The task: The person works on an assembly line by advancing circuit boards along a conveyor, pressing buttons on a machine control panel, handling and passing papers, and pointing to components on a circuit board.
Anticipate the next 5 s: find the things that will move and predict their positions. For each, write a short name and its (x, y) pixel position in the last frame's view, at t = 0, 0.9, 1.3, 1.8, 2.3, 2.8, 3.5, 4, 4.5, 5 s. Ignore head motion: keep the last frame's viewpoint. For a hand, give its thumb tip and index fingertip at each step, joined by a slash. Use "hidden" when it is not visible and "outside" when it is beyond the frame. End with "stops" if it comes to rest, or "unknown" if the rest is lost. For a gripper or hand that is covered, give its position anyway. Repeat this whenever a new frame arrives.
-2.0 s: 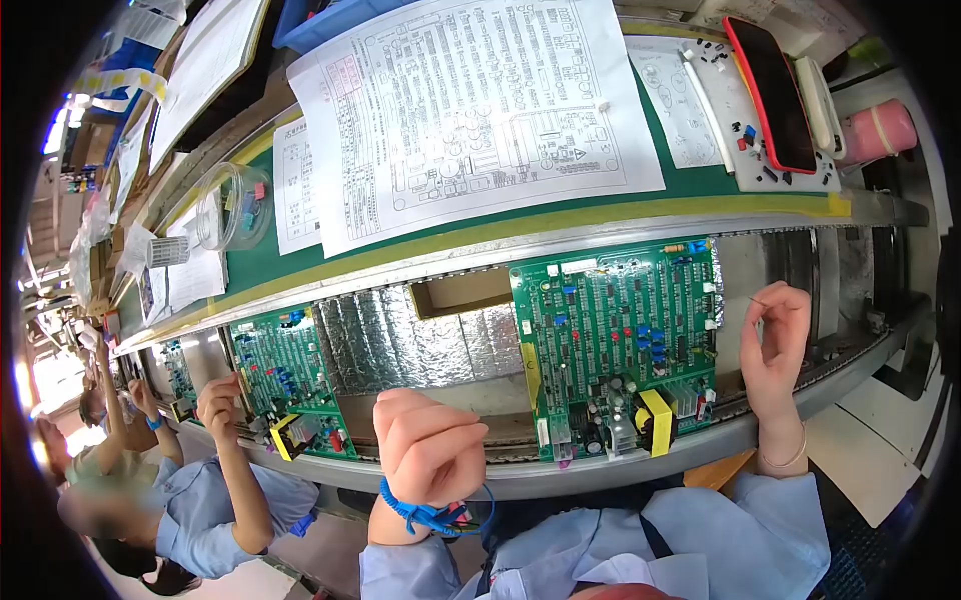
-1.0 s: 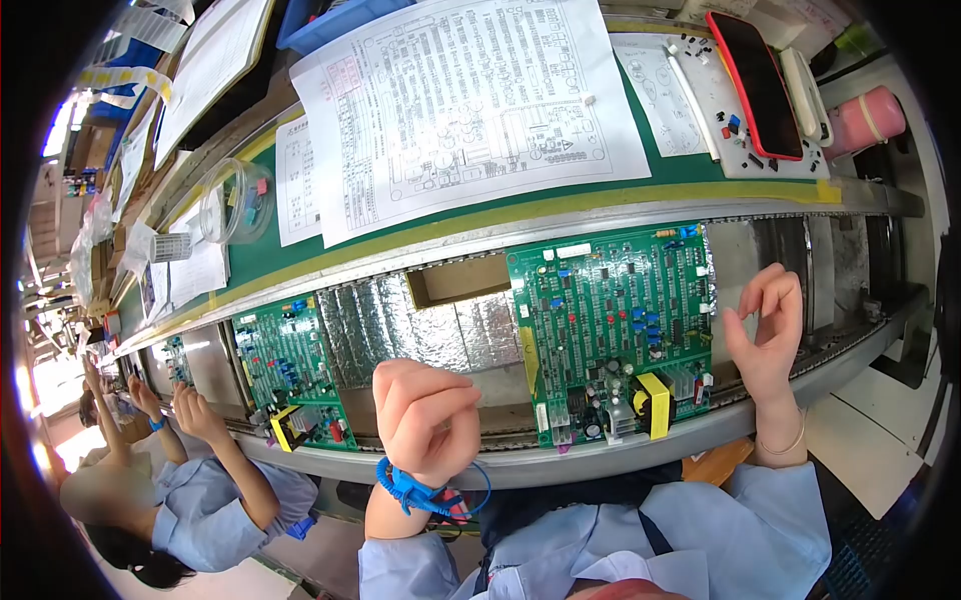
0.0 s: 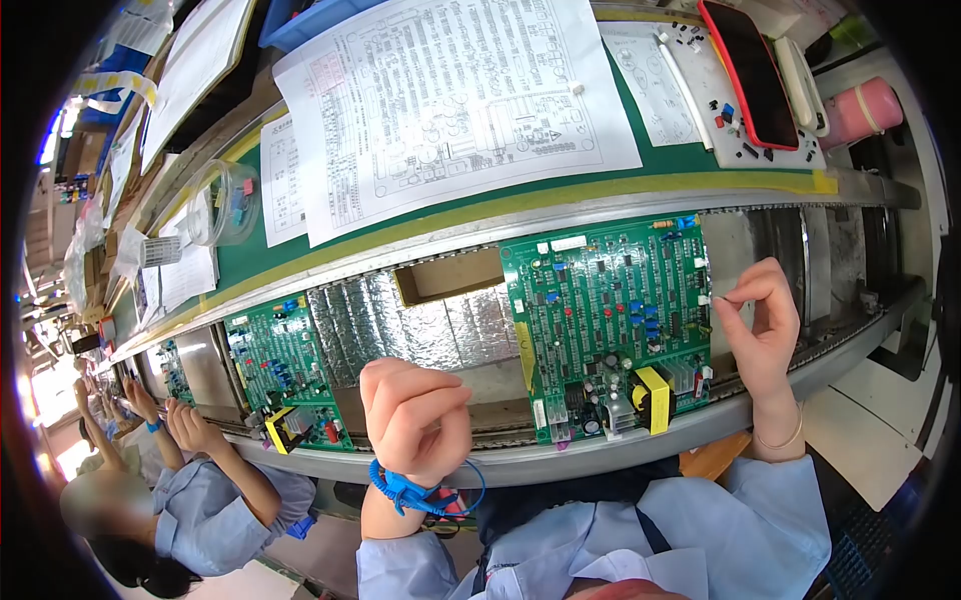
green circuit board with yellow transformer: (608, 327) (608, 327) (608, 327) (608, 327) (613, 297) (653, 283) (755, 256) stops
green circuit board with yellow transformer: (282, 375) (282, 375) (282, 375) (282, 375) (285, 359) (340, 353) (532, 325) (523, 320) stops
left hand: (447, 387)/(460, 390) (435, 371)/(450, 375) (416, 389)/(440, 399) (230, 425)/(222, 414) (219, 417)/(228, 397) (238, 421)/(257, 391) (398, 430)/(421, 390) (406, 434)/(410, 395) (454, 484)/(464, 481) (470, 478)/(473, 472)
right hand: (714, 306)/(732, 302) (757, 274)/(779, 258) (770, 253)/(773, 241) (754, 370)/(759, 353) (459, 430)/(432, 406) (510, 408)/(495, 387) (685, 360)/(688, 336) (636, 412)/(640, 402) (628, 408)/(622, 403) (623, 401)/(617, 400)

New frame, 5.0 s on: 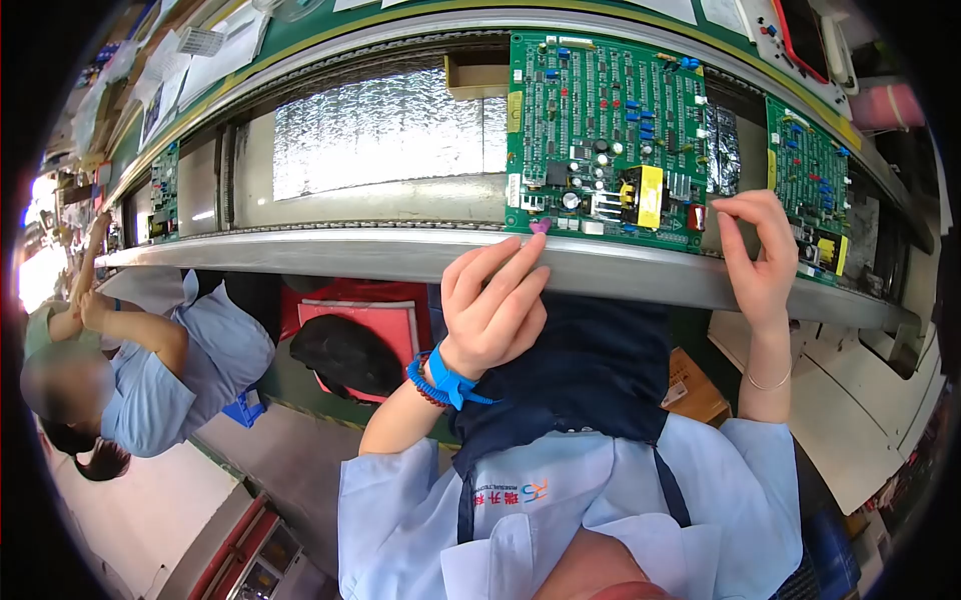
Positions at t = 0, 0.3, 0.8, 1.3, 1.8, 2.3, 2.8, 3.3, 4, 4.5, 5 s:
left hand: (525, 287)/(538, 268) (520, 272)/(541, 252) (558, 263)/(571, 243) (518, 236)/(530, 204) (542, 259)/(569, 240) (504, 236)/(519, 212) (505, 246)/(530, 228) (526, 233)/(543, 202) (582, 215)/(607, 170) (603, 194)/(621, 144) (446, 18)/outside
right hand: (721, 216)/(720, 206) (721, 219)/(719, 207) (723, 210)/(721, 197) (718, 240)/(718, 233) (745, 241)/(744, 237) (756, 235)/(750, 229) unknown

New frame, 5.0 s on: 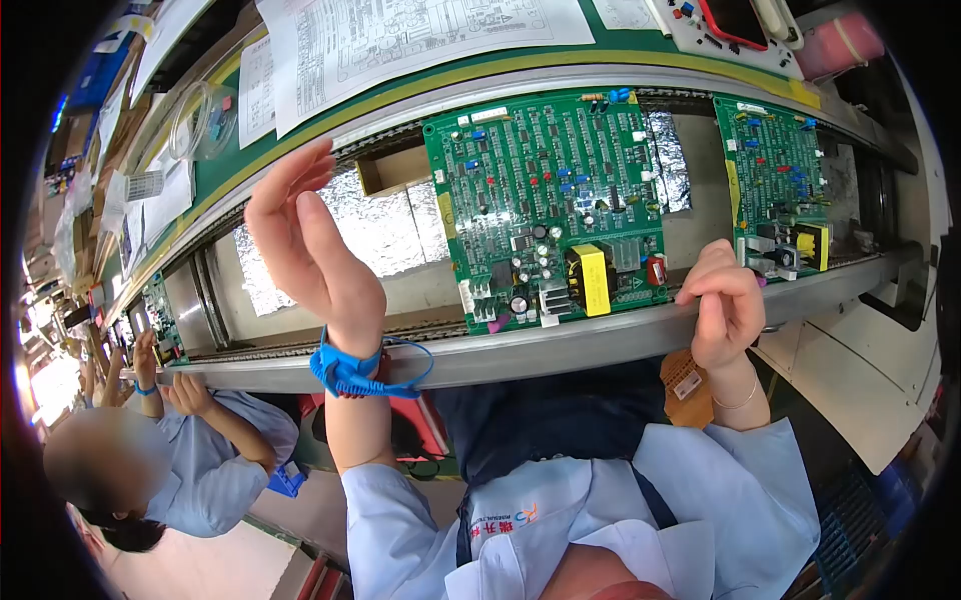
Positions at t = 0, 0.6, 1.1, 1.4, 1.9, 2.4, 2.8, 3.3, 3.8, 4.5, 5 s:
green circuit board with yellow transformer: (773, 183) (773, 183) (773, 183) (773, 183) (773, 183) (773, 183) (773, 183) (811, 201) (851, 212) (875, 217) (904, 220)
left hand: (302, 195)/(301, 149) (318, 177)/(335, 146) (326, 178)/(346, 151) (329, 175)/(353, 152) (333, 176)/(360, 156) (372, 172)/(396, 164) (410, 196)/(440, 210) (428, 200)/(453, 213) (430, 198)/(461, 206) unknown
right hand: (699, 290)/(695, 287) (705, 279)/(702, 275) (706, 278)/(701, 273) (706, 278)/(699, 273) (705, 277)/(697, 271) (705, 269)/(698, 256) (687, 228)/(714, 190) (720, 212)/(749, 187) (786, 203)/(805, 190) (826, 202)/(839, 193) (867, 200)/(874, 195)

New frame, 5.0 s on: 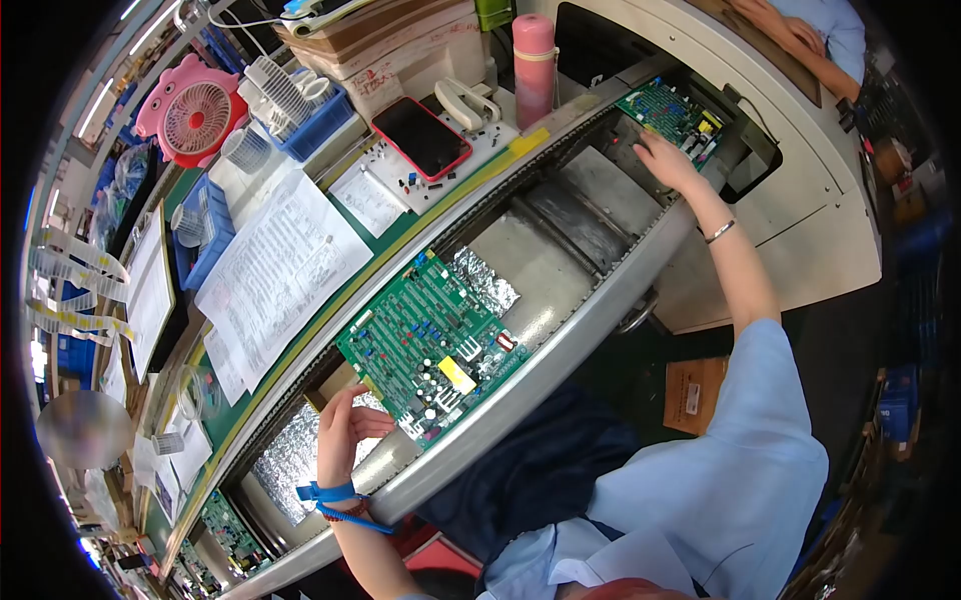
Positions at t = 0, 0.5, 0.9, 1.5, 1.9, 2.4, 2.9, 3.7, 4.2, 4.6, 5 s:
green circuit board with yellow transformer: (674, 120) (688, 104) (660, 104) (660, 104) (660, 104) hidden hidden hidden hidden hidden hidden
left hand: (345, 391)/(367, 389) (348, 391)/(369, 386) (345, 390)/(369, 389) (348, 389)/(371, 388) (355, 389)/(371, 389) (348, 397)/(349, 402) (343, 399)/(340, 406) stops
right hand: (635, 148)/(643, 135) (643, 118)/(646, 117) (486, 199)/(477, 195) (426, 248)/(420, 254) (432, 236)/(427, 246) (432, 242)/(433, 254) (441, 248)/(438, 244) stops

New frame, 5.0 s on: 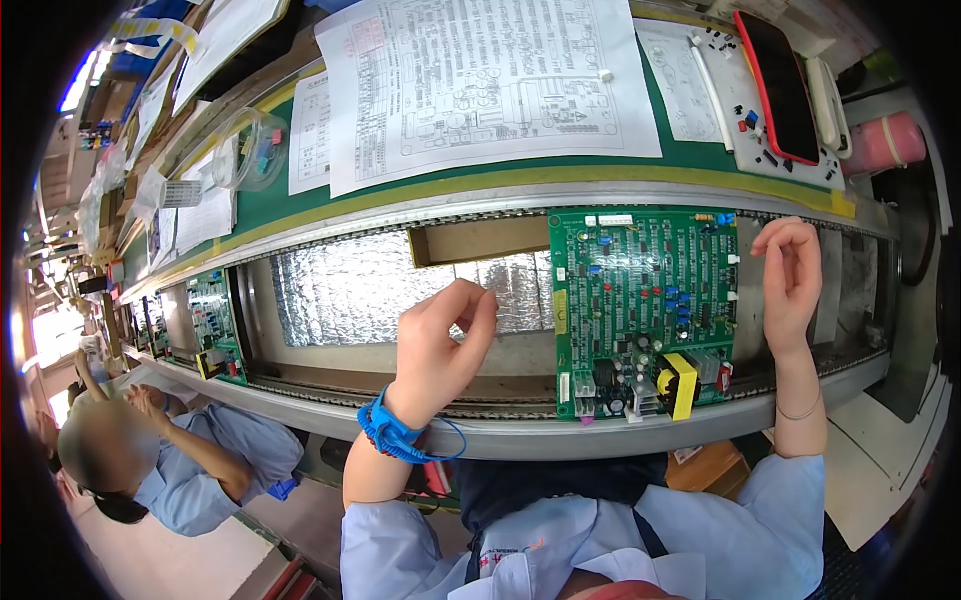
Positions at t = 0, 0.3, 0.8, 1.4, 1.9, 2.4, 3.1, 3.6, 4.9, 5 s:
right hand: (765, 248)/(769, 246) (769, 246)/(776, 240) (764, 246)/(776, 239) (763, 247)/(776, 237) (757, 247)/(768, 233) (758, 239)/(761, 229) (754, 247)/(752, 235) (714, 288)/(705, 279) (690, 335)/(674, 313) (690, 334)/(674, 312)

